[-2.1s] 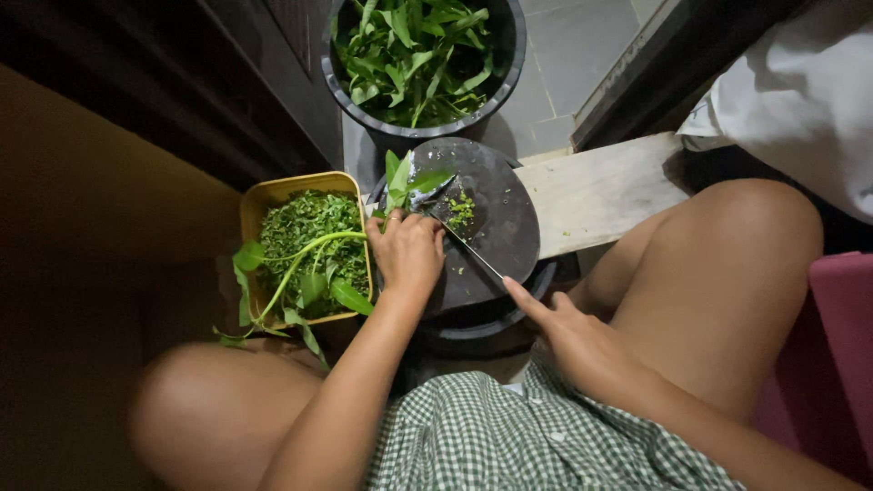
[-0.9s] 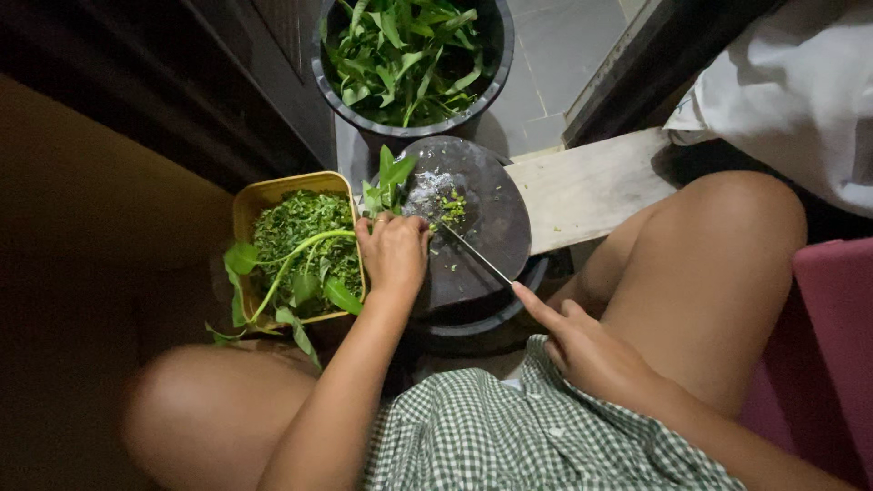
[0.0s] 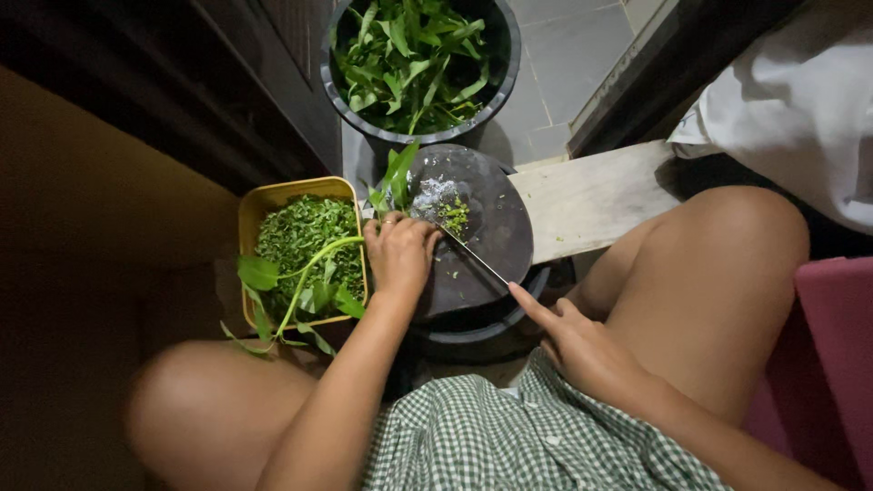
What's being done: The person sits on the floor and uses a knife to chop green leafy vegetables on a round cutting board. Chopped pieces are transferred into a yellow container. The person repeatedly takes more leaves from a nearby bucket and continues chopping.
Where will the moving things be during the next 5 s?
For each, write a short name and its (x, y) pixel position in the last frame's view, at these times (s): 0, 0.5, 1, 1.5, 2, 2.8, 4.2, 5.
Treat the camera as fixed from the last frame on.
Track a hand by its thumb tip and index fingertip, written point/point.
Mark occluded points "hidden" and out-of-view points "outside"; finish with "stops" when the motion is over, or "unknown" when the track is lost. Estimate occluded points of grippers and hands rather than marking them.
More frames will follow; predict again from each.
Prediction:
kitchen knife: (476, 258) (468, 245) (478, 259) (483, 252) (462, 250) (456, 250) (472, 263) (464, 264)
bunch of leafy green stems: (345, 241) (344, 239) (344, 242) (345, 242) (342, 243) (340, 245) (335, 257) (335, 255)
left hand: (438, 233)/(431, 229) (438, 239)/(433, 229) (431, 236)/(430, 231) (433, 236)/(429, 233) (433, 236)/(428, 231) (430, 237)/(425, 233) (428, 240)/(424, 236) (421, 242)/(422, 237)
right hand: (550, 344)/(515, 281) (536, 331)/(505, 271) (564, 342)/(512, 283) (556, 341)/(522, 279) (544, 335)/(497, 277) (551, 335)/(495, 277) (559, 342)/(507, 285) (554, 339)/(499, 284)

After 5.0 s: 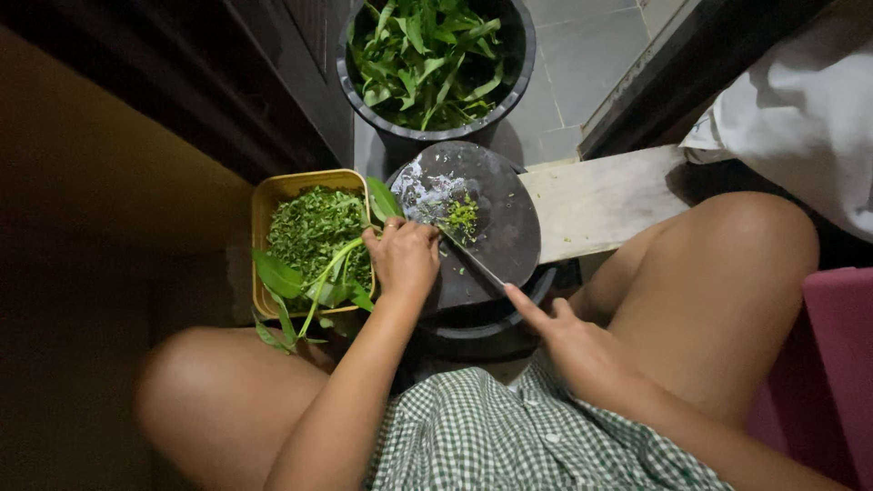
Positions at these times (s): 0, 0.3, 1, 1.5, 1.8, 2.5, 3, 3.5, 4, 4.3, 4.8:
kitchen knife: (476, 262) (470, 249) (462, 248) (471, 263) (460, 254) (461, 259) (486, 268) (464, 260) (476, 254) (488, 256) (466, 248)
right hand: (564, 341)/(510, 284) (539, 333)/(509, 272) (532, 332)/(500, 275) (560, 342)/(507, 284) (547, 331)/(495, 275) (546, 331)/(492, 274) (569, 357)/(530, 295) (550, 333)/(499, 279) (549, 339)/(514, 274) (560, 342)/(524, 275) (552, 329)/(505, 274)

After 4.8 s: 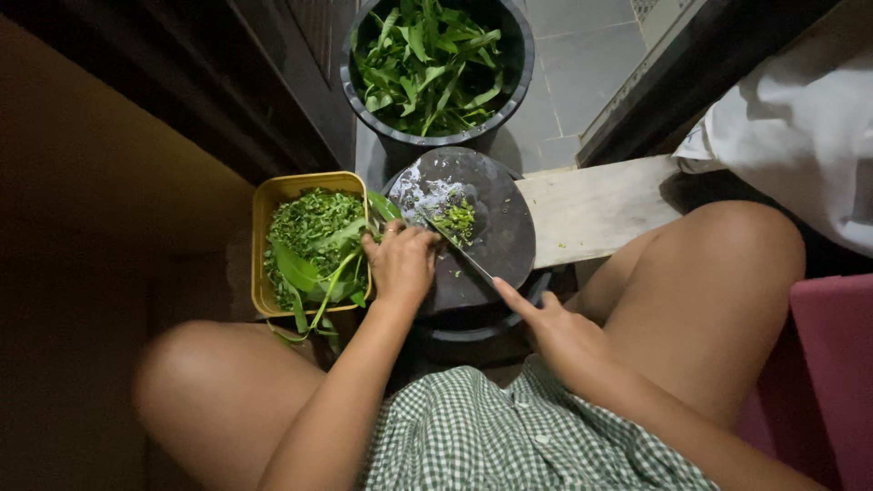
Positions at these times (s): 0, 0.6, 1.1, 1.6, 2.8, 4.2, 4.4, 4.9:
kitchen knife: (464, 254) (471, 263) (488, 267) (462, 256) (479, 271) (481, 265) (477, 266) (486, 262)
right hand: (547, 336)/(502, 281) (553, 338)/(504, 283) (561, 355)/(526, 290) (549, 334)/(496, 279) (551, 357)/(514, 291) (543, 353)/(513, 289) (550, 350)/(507, 289) (550, 352)/(520, 289)

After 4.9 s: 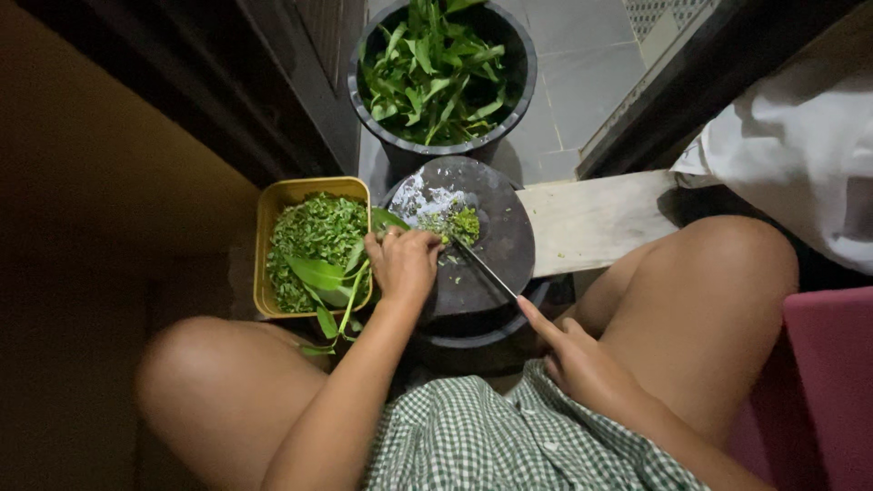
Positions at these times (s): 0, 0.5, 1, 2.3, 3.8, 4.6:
kitchen knife: (490, 271) (468, 256) (478, 273) (461, 259) (483, 273) (487, 261)
right hand: (550, 363)/(523, 299) (526, 340)/(497, 280) (558, 356)/(508, 296) (526, 334)/(499, 275) (549, 359)/(517, 297) (550, 348)/(523, 288)

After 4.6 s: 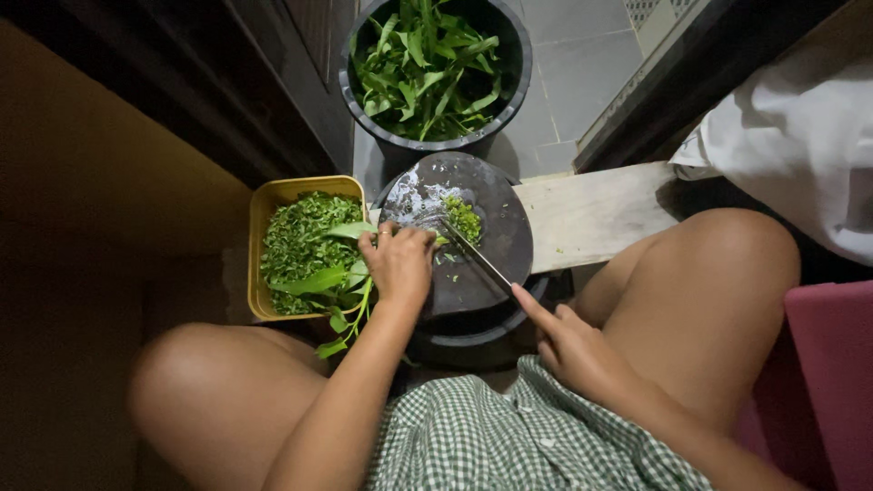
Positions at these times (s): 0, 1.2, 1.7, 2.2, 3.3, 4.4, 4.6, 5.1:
kitchen knife: (482, 258) (464, 264) (494, 285) (474, 265) (452, 253) (463, 262) (458, 269) (470, 255)
right hand: (547, 343)/(518, 284) (534, 349)/(494, 282) (575, 366)/(526, 306) (545, 345)/(508, 286) (522, 333)/(481, 276) (527, 351)/(497, 289) (529, 349)/(488, 290) (523, 330)/(499, 268)

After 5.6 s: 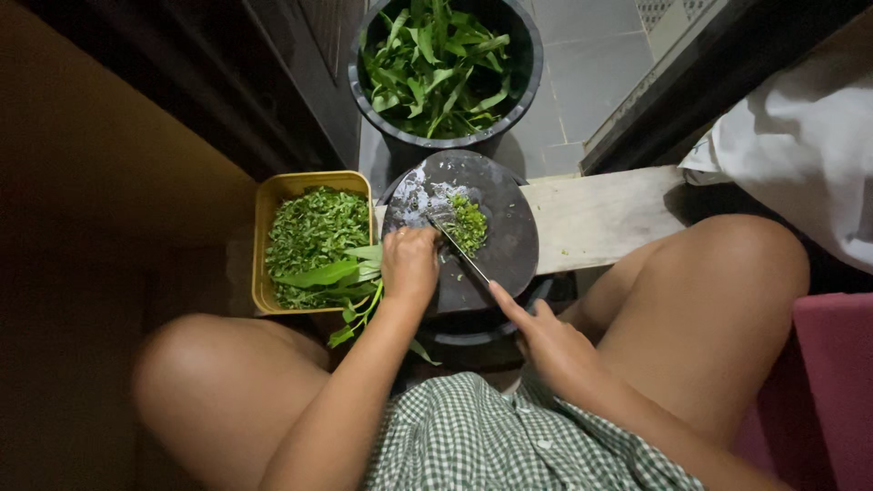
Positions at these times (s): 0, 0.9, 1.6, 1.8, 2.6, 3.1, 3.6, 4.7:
kitchen knife: (465, 256) (454, 239) (456, 251) (483, 262) (476, 265) (474, 270) (482, 257) (474, 264)
right hand: (529, 342)/(496, 283) (510, 319)/(483, 259) (521, 331)/(488, 276) (544, 343)/(515, 284) (542, 342)/(512, 282) (551, 354)/(507, 294) (546, 346)/(520, 282) (550, 349)/(506, 290)

